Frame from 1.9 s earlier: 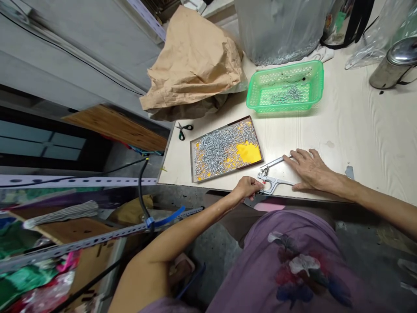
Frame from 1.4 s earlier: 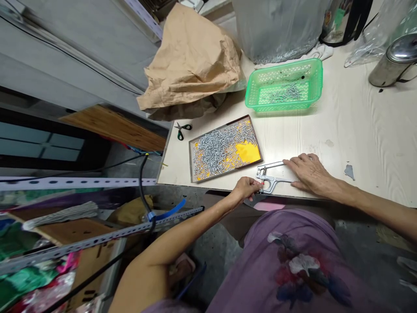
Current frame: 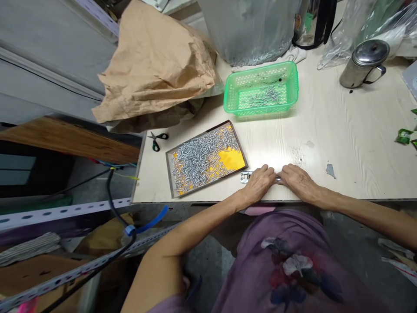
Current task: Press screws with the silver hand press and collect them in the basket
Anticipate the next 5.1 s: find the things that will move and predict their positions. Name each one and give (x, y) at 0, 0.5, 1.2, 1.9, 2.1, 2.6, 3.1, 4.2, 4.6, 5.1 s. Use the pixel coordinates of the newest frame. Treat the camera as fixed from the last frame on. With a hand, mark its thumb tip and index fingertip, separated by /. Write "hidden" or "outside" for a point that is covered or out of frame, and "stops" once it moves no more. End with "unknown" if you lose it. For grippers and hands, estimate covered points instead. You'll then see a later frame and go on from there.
small silver screw: hidden hidden hidden hidden hidden hidden (237, 159) (253, 185) (253, 187) hidden
right hand: (277, 178)/(280, 180) (274, 178)/(280, 180) (258, 182)/(258, 186) (251, 182)/(253, 186) (243, 183)/(244, 184) (265, 103)/(262, 99) (279, 182)/(278, 181) (280, 184)/(281, 186) (277, 187)/(272, 161) (279, 181)/(270, 165)

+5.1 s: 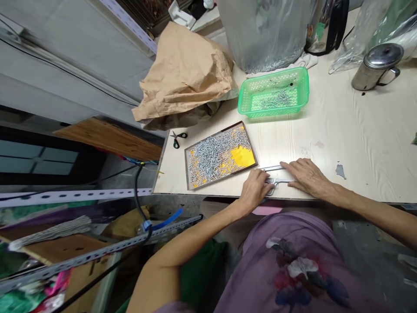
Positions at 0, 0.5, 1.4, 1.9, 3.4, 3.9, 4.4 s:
small silver screw: hidden hidden hidden hidden (254, 176) (261, 183) (261, 185)
left hand: (271, 183)/(270, 177) (288, 181)/(289, 171) (289, 189)/(297, 180) (289, 191)/(297, 183) (253, 176)/(252, 177) (264, 186)/(259, 191) (264, 188)/(259, 194)
right hand: (287, 180)/(278, 164) (293, 181)/(289, 169) (292, 164)/(291, 160) (263, 184)/(265, 187) (282, 186)/(279, 184) (286, 183)/(278, 184) (281, 187)/(276, 162)

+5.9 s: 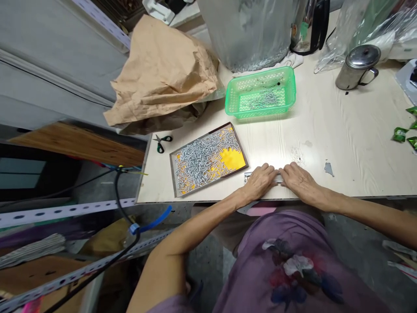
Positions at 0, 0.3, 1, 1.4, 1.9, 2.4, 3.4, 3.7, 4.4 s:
small silver screw: hidden hidden hidden hidden hidden hidden (222, 161) (233, 172) (252, 186)
left hand: (278, 182)/(275, 177) (277, 177)/(273, 178) (283, 187)/(291, 182) (257, 181)/(264, 175) (222, 163)/(222, 165) (219, 162)/(220, 165) (225, 159)/(222, 161) (236, 173)/(233, 171) (252, 188)/(250, 191)
right hand: (284, 176)/(282, 176) (282, 173)/(281, 178) (263, 166)/(263, 167) (245, 184)/(249, 187) (263, 98)/(262, 89) (231, 149)/(229, 151) (222, 157)/(224, 160) (232, 155)/(227, 154) (276, 183)/(276, 186)

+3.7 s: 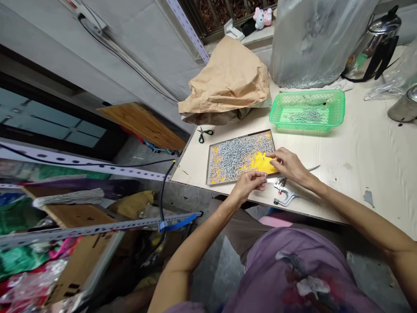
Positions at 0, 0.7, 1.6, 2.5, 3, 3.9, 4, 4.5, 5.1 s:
small silver screw: (267, 176) (279, 194) (279, 196) hidden hidden hidden hidden hidden (279, 161)
left hand: (270, 177)/(266, 175) (279, 197)/(277, 199) (282, 202)/(278, 202) (298, 201)/(300, 186) (308, 201)/(307, 188) (308, 197)/(304, 190) (309, 199)/(311, 187) (308, 210)/(317, 205) (289, 189)/(291, 190)
right hand: (271, 161)/(265, 158) (306, 197)/(304, 201) (301, 203)/(295, 172) (306, 196)/(295, 176) (310, 200)/(308, 185) (308, 196)/(310, 190) (312, 199)/(310, 183) (291, 181)/(288, 183) (278, 160)/(278, 164)

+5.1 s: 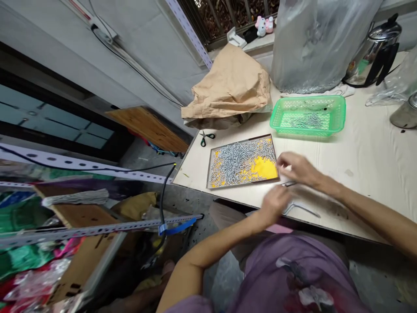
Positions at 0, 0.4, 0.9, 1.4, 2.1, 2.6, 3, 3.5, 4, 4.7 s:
small silver screw: hidden hidden hidden (266, 182) (281, 197) (282, 199) (282, 203) (282, 203) hidden hidden
left hand: (289, 195)/(290, 195) (252, 165)/(253, 168) (256, 165)/(259, 168) (271, 186)/(266, 186) (284, 200)/(280, 203) (281, 201)/(282, 205) (283, 206)/(283, 209) (284, 206)/(282, 209) (299, 201)/(303, 183) (307, 202)/(302, 200)
right hand: (278, 166)/(277, 169) (315, 123)/(312, 123) (316, 146)/(309, 144) (312, 126)/(307, 127) (305, 198)/(306, 202) (310, 197)/(307, 200) (302, 203)/(300, 188) (304, 201)/(301, 178) (307, 200)/(304, 185) (315, 198)/(313, 204)

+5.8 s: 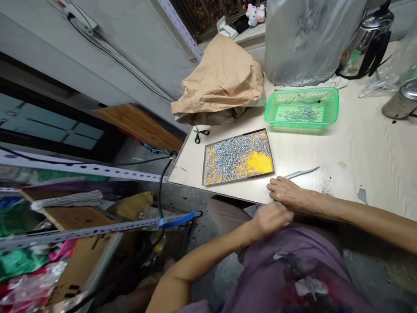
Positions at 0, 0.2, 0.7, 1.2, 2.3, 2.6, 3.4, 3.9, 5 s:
small silver screw: hidden hidden hidden (273, 188) (278, 195) (278, 195) hidden hidden hidden
left hand: (285, 213)/(291, 211) (251, 171)/(255, 171) (249, 164)/(248, 168) (270, 188)/(268, 190) (280, 202)/(273, 201) (280, 201)/(272, 202) (303, 197)/(307, 179) (306, 187)/(301, 185) (260, 183)/(263, 180)
right hand: (272, 197)/(274, 200) (271, 178)/(270, 181) (298, 124)/(296, 122) (299, 199)/(297, 197) (297, 201)/(296, 172) (299, 196)/(294, 176) (306, 196)/(305, 180) (305, 183)/(308, 185) (269, 192)/(272, 194)

